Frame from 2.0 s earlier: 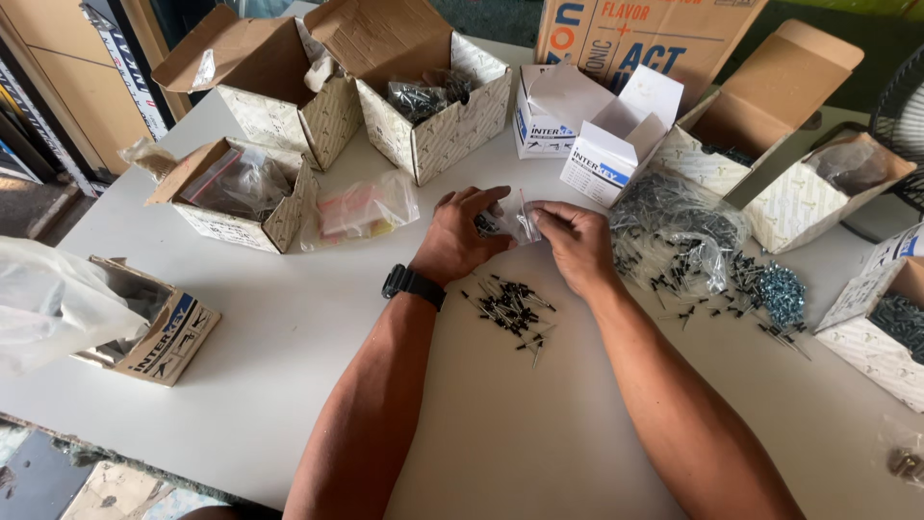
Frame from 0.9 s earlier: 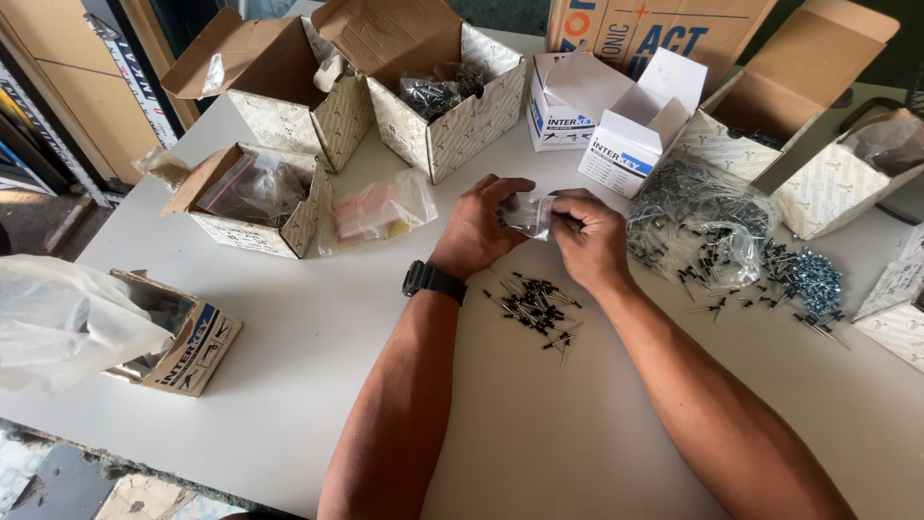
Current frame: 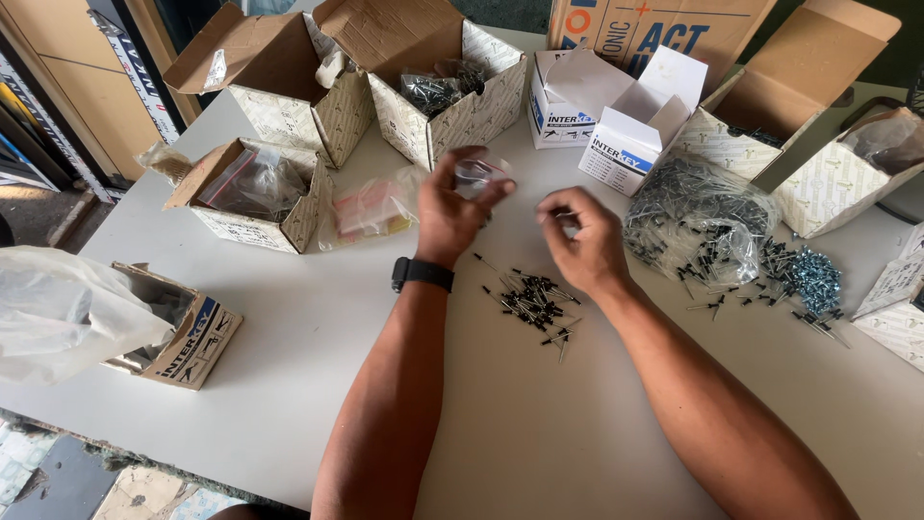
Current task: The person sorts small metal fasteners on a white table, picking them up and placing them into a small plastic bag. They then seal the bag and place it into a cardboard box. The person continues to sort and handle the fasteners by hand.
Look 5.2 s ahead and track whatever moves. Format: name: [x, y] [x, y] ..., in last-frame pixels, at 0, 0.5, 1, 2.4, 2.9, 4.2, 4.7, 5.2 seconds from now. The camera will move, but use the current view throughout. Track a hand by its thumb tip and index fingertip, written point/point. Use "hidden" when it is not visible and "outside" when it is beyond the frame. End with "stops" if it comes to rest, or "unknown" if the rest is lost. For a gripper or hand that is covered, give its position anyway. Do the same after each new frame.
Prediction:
small clear zip bag: [478, 179] [487, 178] [496, 191] [505, 202] [517, 206] [518, 211] [511, 202] [455, 177]
left hand: [519, 189]/[488, 152] [520, 194]/[488, 152] [531, 209]/[506, 166] [531, 220]/[512, 177] [541, 228]/[525, 187] [542, 234]/[528, 192] [542, 228]/[531, 184] [485, 169]/[464, 148]
right hand: [545, 215]/[542, 211] [487, 277]/[486, 277] [527, 323]/[502, 275] [552, 189]/[556, 174] [541, 182]/[544, 169] [534, 191]/[552, 193] [535, 187]/[545, 186] [462, 296]/[477, 245]

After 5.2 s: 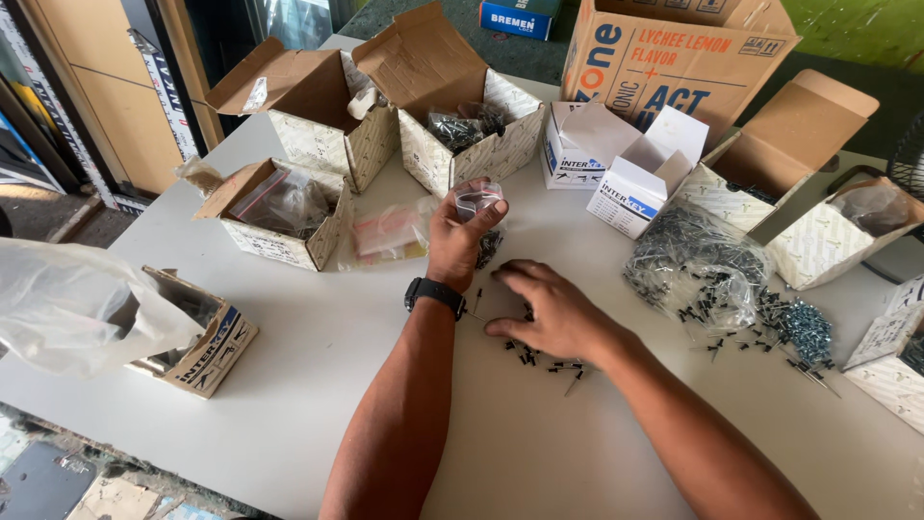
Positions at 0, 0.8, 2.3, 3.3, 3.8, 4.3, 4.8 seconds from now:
small clear zip bag: [478, 209] [491, 215] [504, 220] [526, 243] stops
bunch of black-headed rivets: [537, 354] [534, 342] hidden [548, 326] [568, 235] [557, 221] [556, 231]
left hand: [508, 205]/[488, 184] [524, 220]/[504, 196] [536, 230]/[511, 208] [550, 263]/[541, 229] [550, 265]/[542, 228] [548, 254]/[536, 222] [550, 260]/[543, 225]
right hand: [481, 323]/[495, 274] [533, 316]/[520, 306] [515, 341]/[512, 335] [548, 331]/[533, 317] [566, 245]/[567, 225] [545, 222]/[552, 206] [552, 233]/[548, 213]

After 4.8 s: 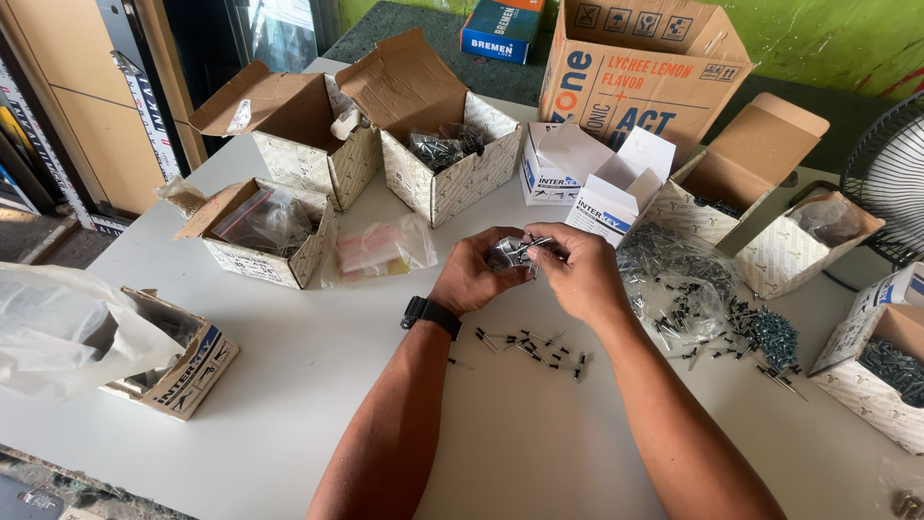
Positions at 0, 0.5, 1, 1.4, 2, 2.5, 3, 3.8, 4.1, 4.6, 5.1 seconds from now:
small clear zip bag: [510, 253] [511, 257] [507, 256] [466, 232] [476, 233] [504, 252] [519, 273] [513, 265] [518, 268] [514, 266] [484, 242]
bunch of black-headed rivets: [537, 246] [536, 250] [535, 349] [535, 349] [535, 354] [547, 353] [542, 358] [538, 261] [539, 268] [538, 260] [536, 332]
left hand: [532, 274]/[525, 241] [534, 279]/[529, 247] [537, 278]/[529, 246] [488, 223]/[472, 206] [499, 231]/[482, 211] [526, 275]/[519, 237] [535, 298]/[533, 259] [536, 291]/[531, 256] [535, 292]/[531, 257] [536, 293]/[533, 261] [501, 238]/[491, 221]
right hand: [534, 248]/[529, 229] [549, 257]/[528, 232] [533, 252]/[527, 232] [514, 277]/[510, 258] [517, 323]/[513, 324] [572, 392]/[522, 353] [558, 362]/[544, 357] [541, 262]/[537, 247] [548, 266]/[531, 256] [537, 264]/[534, 247] [531, 389]/[587, 322]

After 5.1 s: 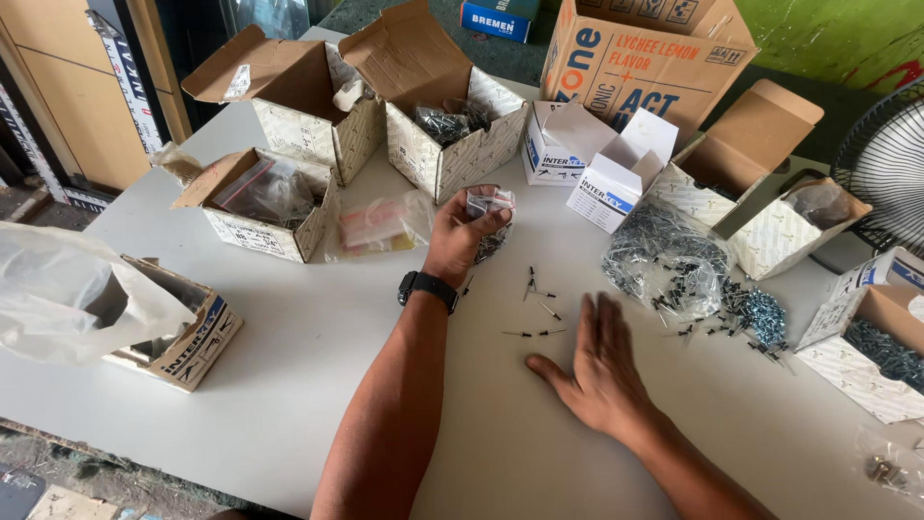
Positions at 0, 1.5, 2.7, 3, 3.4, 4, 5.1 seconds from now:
small clear zip bag: [489, 217] [525, 246] [560, 280] [568, 288] [581, 296] [586, 294] [551, 256]
bunch of black-headed rivets: [539, 306] [559, 325] [602, 305] [605, 308] [606, 297] hidden hidden
left hand: [507, 212]/[497, 195] [541, 272]/[540, 229] [564, 308]/[581, 267] [571, 315]/[590, 276] [587, 324]/[605, 286] [603, 331]/[614, 293] [578, 275]/[568, 237]
right hand: [533, 361]/[589, 297] [564, 340]/[564, 308] [592, 303]/[590, 290] [599, 301]/[593, 297] [599, 294]/[616, 286] [606, 297]/[624, 287] [568, 338]/[567, 336]

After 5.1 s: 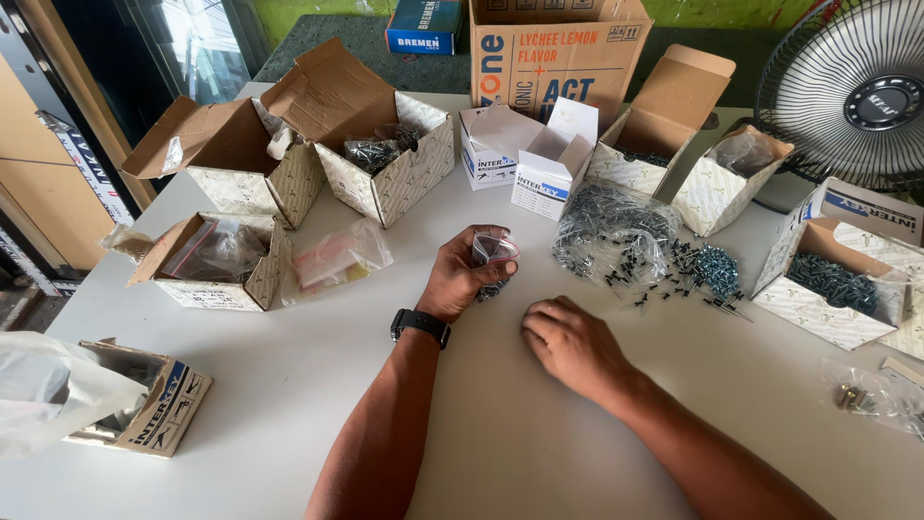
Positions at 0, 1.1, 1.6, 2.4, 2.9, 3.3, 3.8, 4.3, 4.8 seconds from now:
small clear zip bag: [492, 257] [495, 256] [502, 257] [505, 258] [512, 258] [512, 261] [499, 257] [501, 258] [509, 259]
single black-headed rivet: hidden [507, 389] [507, 389] [507, 389] [507, 389] [507, 389] [507, 389] [458, 367] [503, 247]
right hand: [526, 332]/[526, 329] [557, 365]/[546, 362] [551, 336]/[549, 335] [556, 297]/[554, 290] [531, 245]/[533, 240] [525, 245]/[532, 233] [532, 421]/[518, 393] [514, 367]/[504, 363] [536, 245]/[529, 236]

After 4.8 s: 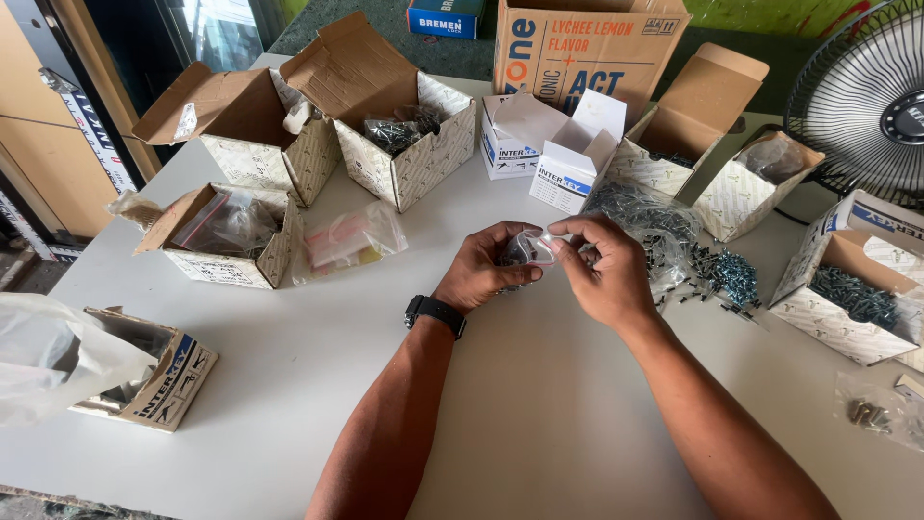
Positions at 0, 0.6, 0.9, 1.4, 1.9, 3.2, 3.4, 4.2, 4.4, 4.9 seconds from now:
small clear zip bag: [528, 253] [538, 296] [540, 286] [541, 257] [547, 256] [548, 254] [548, 260] [543, 253] [544, 254] [539, 246]
left hand: [542, 277]/[539, 237] [527, 284]/[540, 240] [545, 268]/[542, 259] [540, 242]/[537, 234] [542, 280]/[541, 232] [550, 262]/[538, 255] [533, 249]/[527, 263] [535, 262]/[531, 248] [536, 284]/[533, 252] [526, 271]/[523, 246]
right hand: [558, 240]/[552, 230] [546, 275]/[549, 273] [545, 259]/[558, 232] [532, 275]/[538, 255] [538, 268]/[544, 249] [548, 255]/[548, 246] [534, 280]/[537, 256] [535, 274]/[542, 246] stops

